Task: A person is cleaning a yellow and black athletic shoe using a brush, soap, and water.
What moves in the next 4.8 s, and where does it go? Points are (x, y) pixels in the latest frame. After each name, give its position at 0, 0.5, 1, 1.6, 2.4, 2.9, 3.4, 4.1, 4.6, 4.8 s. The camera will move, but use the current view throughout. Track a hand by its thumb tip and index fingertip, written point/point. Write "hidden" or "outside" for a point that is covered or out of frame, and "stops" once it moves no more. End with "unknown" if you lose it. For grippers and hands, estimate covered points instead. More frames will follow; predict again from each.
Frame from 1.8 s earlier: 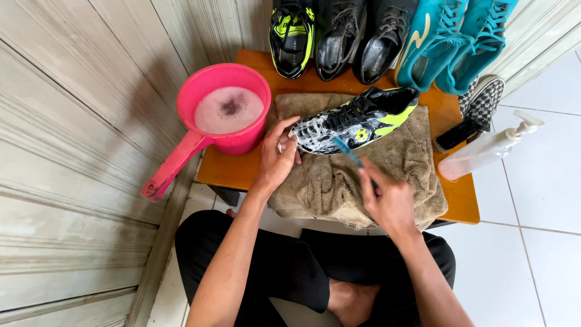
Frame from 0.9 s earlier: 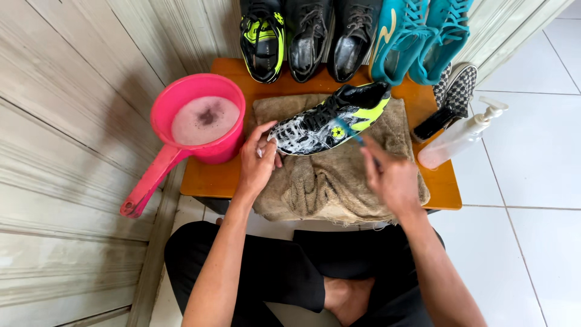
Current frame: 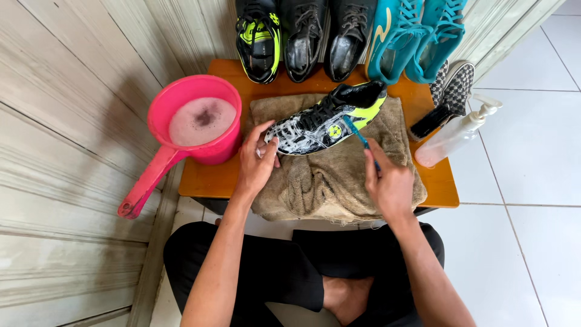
soapy black and yellow athletic shoe: (327, 120) (328, 119) (326, 114) (341, 116) (321, 111) stops
blue toothbrush: (361, 140) (363, 143) (362, 139) (359, 151) (332, 154) (352, 139) (341, 139) (317, 139) (299, 146) (299, 141)
left hand: (273, 142)/(274, 123) (305, 164)/(274, 119) (308, 153)/(284, 126) (319, 165)/(298, 118) (305, 148)/(288, 128) stops
right hand: (367, 153)/(364, 144) (368, 155)/(364, 145) (366, 152)/(363, 141) (365, 163)/(359, 152) (339, 169)/(334, 154) (353, 152)/(352, 141) (347, 155)/(344, 142) (326, 151)/(320, 140) (308, 160)/(304, 153) (311, 150)/(308, 142)

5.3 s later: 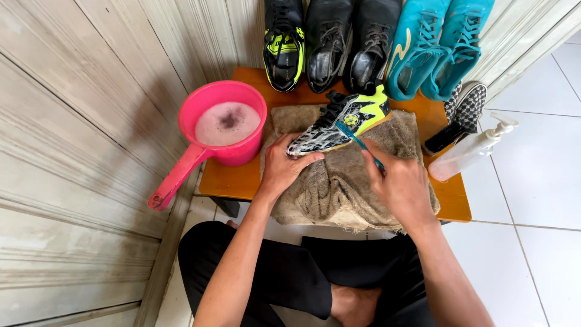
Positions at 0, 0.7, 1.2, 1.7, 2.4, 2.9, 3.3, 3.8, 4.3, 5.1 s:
blue toothbrush: (360, 144) (361, 157) (362, 151) (382, 139) (386, 123) (372, 128) (395, 124) (377, 144) (384, 145) (391, 122)
right hand: (364, 158)/(364, 150) (363, 168)/(357, 153) (364, 165)/(359, 151) (381, 148)/(374, 136) (387, 133)/(381, 125) (374, 141)/(369, 131) (397, 136)/(395, 126) (379, 152)/(375, 143) (386, 155)/(381, 145) (395, 134)/(395, 124)

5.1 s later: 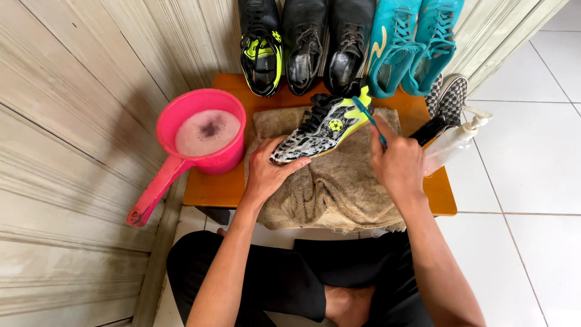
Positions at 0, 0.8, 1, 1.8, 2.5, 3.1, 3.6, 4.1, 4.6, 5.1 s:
blue toothbrush: (370, 120) (359, 132) (352, 143) (367, 139) (371, 138) (332, 169) (323, 168) (304, 171) (288, 159) (275, 147)
left hand: (306, 161)/(291, 137) (306, 161)/(291, 137) (306, 162)/(291, 136) (313, 160)/(292, 140) (286, 139)/(260, 118) (252, 140)/(258, 135) (253, 143)/(280, 149) (256, 145)/(276, 145) (260, 146)/(275, 143) (260, 148)/(274, 145)
right hand: (374, 132)/(374, 122) (360, 144)/(356, 135) (357, 153)/(345, 139) (370, 146)/(359, 135) (372, 149)/(364, 138) (336, 174)/(334, 164) (324, 178)/(324, 170) (308, 183)/(305, 174) (292, 175)/(286, 164) (281, 156)/(274, 149)

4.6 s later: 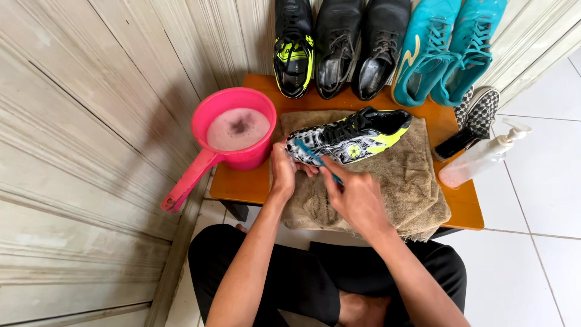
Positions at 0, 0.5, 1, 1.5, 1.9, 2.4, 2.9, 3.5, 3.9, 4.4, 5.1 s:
blue toothbrush: (319, 160) (308, 147) (309, 152) (329, 154) (334, 166) (333, 167) (332, 172) (341, 176) (334, 165) (339, 170) (371, 161)
right hand: (322, 176)/(316, 164) (313, 156)/(306, 149) (322, 159)/(315, 151) (340, 168)/(333, 157) (340, 175)/(330, 165) (339, 178)/(332, 168) (341, 183)/(331, 172) (350, 184)/(347, 175) (341, 173)/(338, 163) (347, 182)/(343, 176) (371, 173)/(369, 164)

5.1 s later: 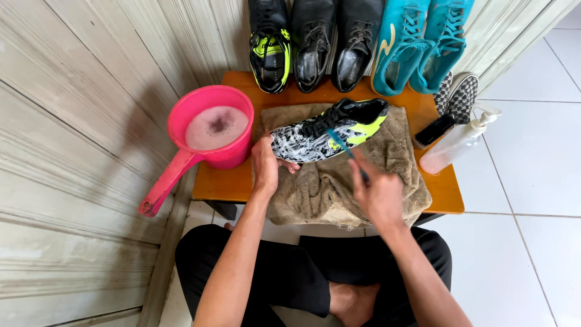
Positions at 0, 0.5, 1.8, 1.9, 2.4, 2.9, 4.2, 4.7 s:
blue toothbrush: (349, 153) (358, 151) (320, 122) (280, 108) (238, 108) (234, 106) (363, 146) (363, 148)
left hand: (271, 138)/(283, 135) (271, 140)/(281, 131) (270, 139)/(282, 126) (271, 138)/(284, 125) (273, 139)/(284, 129) (272, 139)/(284, 129) (269, 138)/(279, 124) (270, 139)/(279, 125)
right hand: (349, 165)/(348, 156) (360, 161)/(357, 152) (332, 135)/(328, 126) (287, 119)/(283, 110) (238, 112)/(241, 107) (235, 108)/(243, 107) (365, 158)/(363, 149) (365, 159)/(363, 153)

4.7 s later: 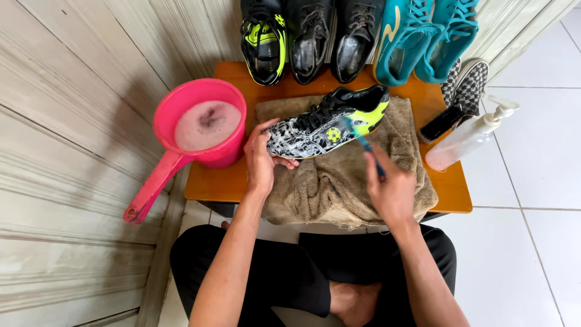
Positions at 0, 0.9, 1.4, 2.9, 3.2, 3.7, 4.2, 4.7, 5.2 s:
blue toothbrush: (365, 144) (341, 163) (345, 164) (361, 145) (365, 140) (366, 138) (363, 144) (360, 143) (356, 153)
right hand: (367, 156)/(365, 149) (343, 171)/(341, 162) (346, 177)/(343, 167) (364, 158)/(360, 150) (367, 153)/(366, 143) (370, 152)/(369, 143) (366, 155)/(363, 147) (362, 155)/(360, 146) (361, 165)/(356, 154)

